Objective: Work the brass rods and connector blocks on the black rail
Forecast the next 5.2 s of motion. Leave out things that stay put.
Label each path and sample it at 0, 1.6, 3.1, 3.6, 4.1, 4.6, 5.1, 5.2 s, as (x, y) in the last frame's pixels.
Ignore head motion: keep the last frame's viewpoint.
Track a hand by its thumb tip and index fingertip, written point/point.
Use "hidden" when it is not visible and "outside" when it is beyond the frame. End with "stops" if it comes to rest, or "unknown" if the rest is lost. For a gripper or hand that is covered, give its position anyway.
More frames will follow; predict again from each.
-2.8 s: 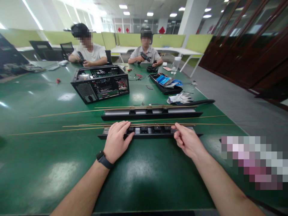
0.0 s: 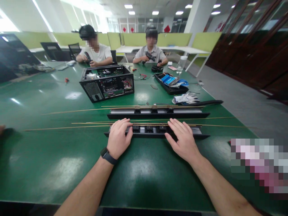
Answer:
left hand: (131, 128)/(133, 126) (134, 130)/(137, 122) (138, 133)/(140, 122) unknown

